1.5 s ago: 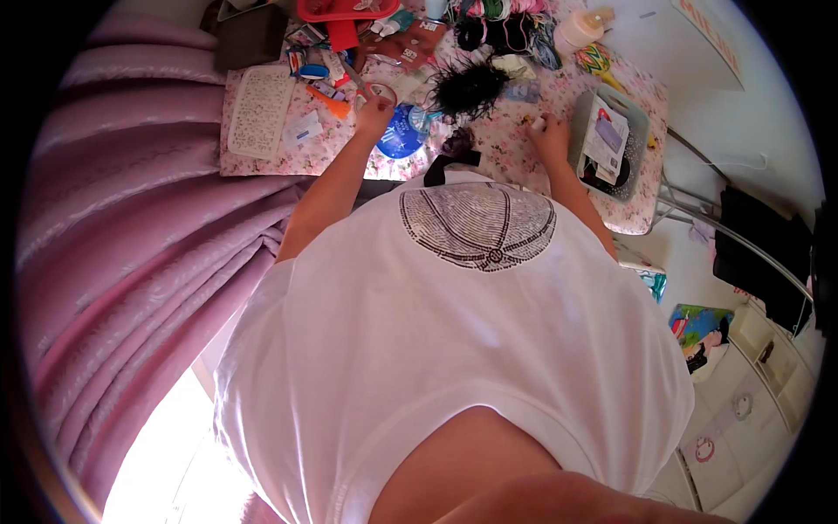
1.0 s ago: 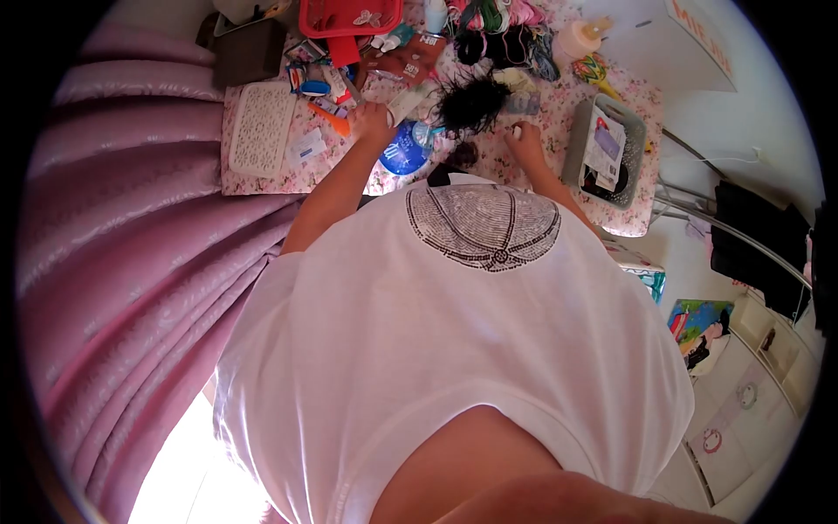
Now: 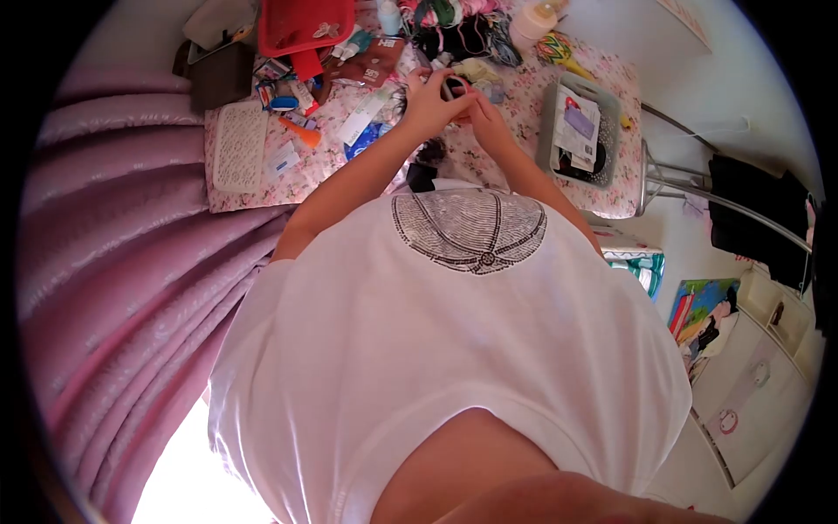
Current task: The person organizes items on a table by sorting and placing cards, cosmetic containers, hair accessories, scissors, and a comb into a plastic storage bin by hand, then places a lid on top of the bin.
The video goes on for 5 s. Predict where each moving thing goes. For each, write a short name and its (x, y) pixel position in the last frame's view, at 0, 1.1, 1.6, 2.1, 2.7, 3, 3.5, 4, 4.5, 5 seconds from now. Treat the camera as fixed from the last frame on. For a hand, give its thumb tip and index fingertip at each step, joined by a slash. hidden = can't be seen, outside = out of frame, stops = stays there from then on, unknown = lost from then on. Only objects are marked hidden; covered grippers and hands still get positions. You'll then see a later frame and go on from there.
red-and-white handled scissors: (452, 86) (564, 138) stops
orange tint brush: (301, 131) (301, 131) (301, 131) (301, 131) (301, 131) (303, 121) (316, 117) (366, 120) stops
gray comb: hidden hidden hidden hidden hidden (323, 96) (312, 104) (388, 98) stops
small white container: hidden hidden (492, 121) (475, 115) hidden hidden hidden hidden hidden hidden
left hand: (472, 101)/(448, 73) (537, 119)/(539, 112) (479, 114)/(480, 107) (354, 116)/(346, 109) (345, 129)/(329, 119) (326, 118)/(314, 115) (333, 115)/(319, 112) (382, 113)/(375, 102) (336, 102)/(317, 88) (327, 96)/(313, 96)
right hand: (467, 98)/(455, 93) (576, 134)/(577, 130) (537, 111)/(539, 98) (472, 118)/(471, 104) (479, 117)/(477, 103) (475, 112)/(473, 101) (469, 107)/(466, 98) (478, 113)/(475, 104) stops

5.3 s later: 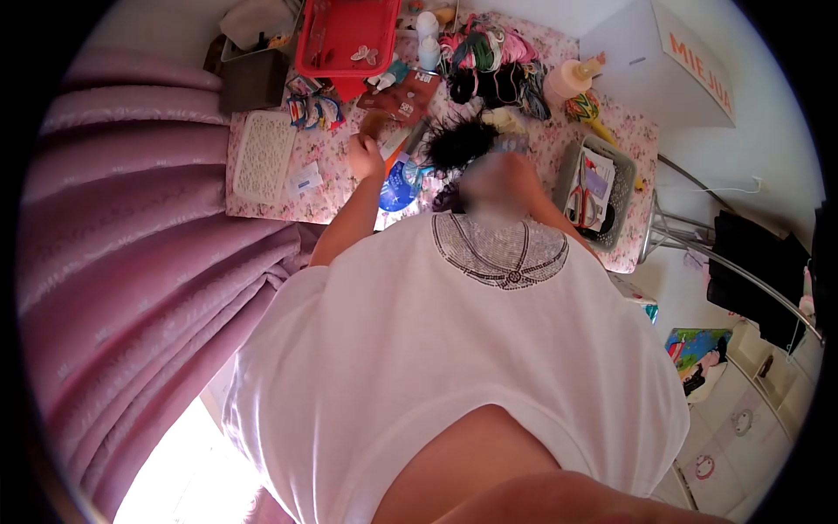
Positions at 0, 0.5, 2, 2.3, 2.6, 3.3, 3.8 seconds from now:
orange tint brush: (393, 159) (381, 169) (523, 185) (536, 187) (554, 191) (570, 186) (623, 185)
gray comb: (416, 136) hidden (541, 131) (559, 135) (580, 145) (605, 173) (607, 176)
brown wooden comb: (373, 126) (415, 142) (593, 170) (581, 167) stops
left hand: (371, 137)/(365, 137) (415, 152)/(397, 140) (530, 144)/(531, 148) (546, 149)/(550, 149) (569, 160)/(569, 159) (566, 159)/(566, 156) (541, 146)/(544, 144)
right hand: (503, 166)/(504, 158) (504, 173)/(505, 165) (600, 168)/(599, 164) (578, 171)/(595, 159) (585, 157)/(580, 150) (603, 178)/(611, 173) (601, 186)/(615, 175)

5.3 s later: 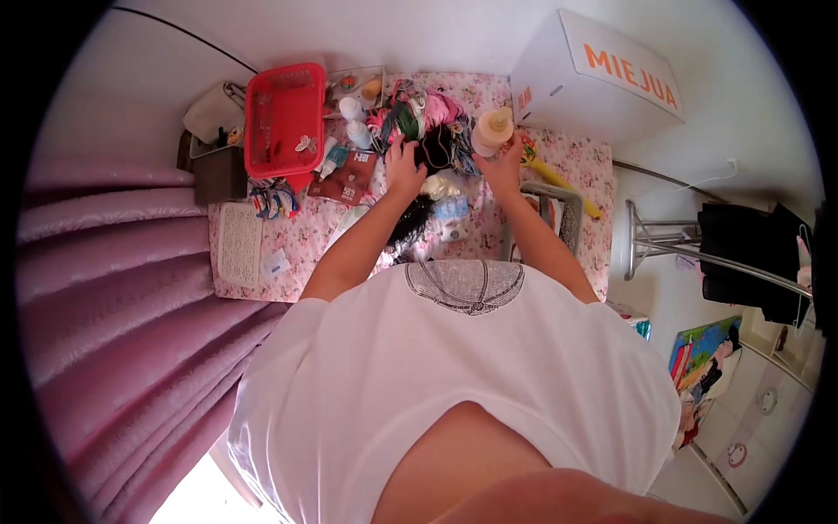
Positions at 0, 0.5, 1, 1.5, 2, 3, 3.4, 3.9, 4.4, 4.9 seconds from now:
peach pump bottle: (492, 132) (491, 130) (495, 151) (502, 167) stops
bundle of multicolored cords: (426, 127) (429, 131) (427, 147) (427, 161) (431, 172) (426, 226) (419, 218) stops
gray plastic storage bin: (545, 225) (545, 225) (545, 225) (545, 225) (545, 225) (545, 225) (544, 233) (535, 240) (527, 236) (533, 227)
left hand: (420, 164)/(415, 143) (415, 158)/(407, 135) (394, 188)/(395, 175) (411, 180)/(407, 167) (437, 161)/(433, 144) (438, 206)/(427, 196) (445, 206)/(443, 193) (479, 240)/(480, 230) (488, 233)/(489, 214) (499, 222)/(500, 210)
right hand: (478, 153)/(510, 131) (473, 146)/(496, 124) (477, 168)/(500, 146) (481, 176)/(511, 161) (484, 181)/(494, 172) (460, 221)/(461, 212) (506, 222)/(517, 205) (503, 262)/(500, 243) (542, 264)/(543, 250) (577, 249)/(578, 245)

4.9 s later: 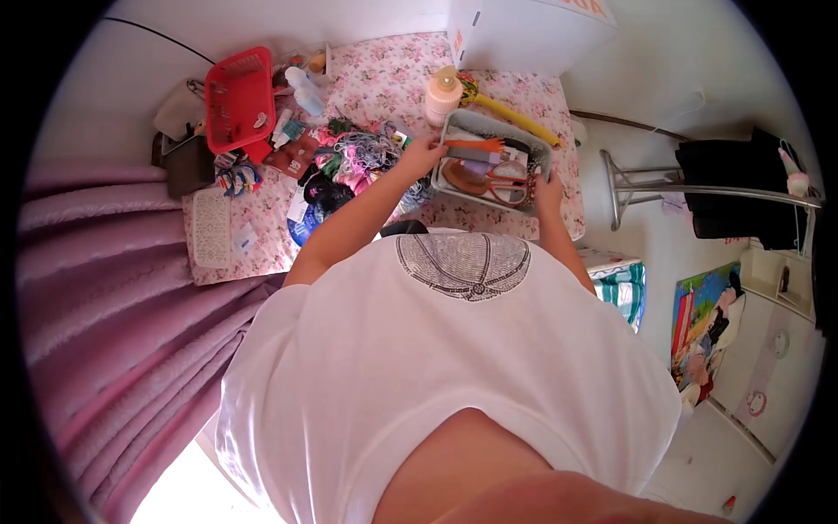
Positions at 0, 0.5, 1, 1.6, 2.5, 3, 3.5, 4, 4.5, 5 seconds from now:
gray plastic storage bin: (491, 162) (454, 95) (386, 23) (386, 54) (388, 72) stops
white perforated lid: (211, 228) (211, 228) (211, 228) (211, 228) (211, 228) (211, 228) (211, 228) (226, 228) (238, 222) (270, 194)
left hand: (445, 149)/(446, 140) (368, 95)/(379, 90) (298, 44)/(307, 36) (342, 66)/(337, 57) (317, 126)/(323, 121) (270, 185)/(273, 181) (243, 220)/(234, 215) (248, 219)/(240, 218) (254, 196)/(250, 191) (284, 195)/(288, 177)
right hand: (538, 174)/(539, 171) (550, 89)/(534, 84) outside (436, 53)/(432, 41) (418, 54)/(415, 48) (331, 147)/(328, 143) (314, 173)/(312, 169) (319, 180)/(317, 177) (315, 186)/(313, 182) (306, 147)/(298, 157)

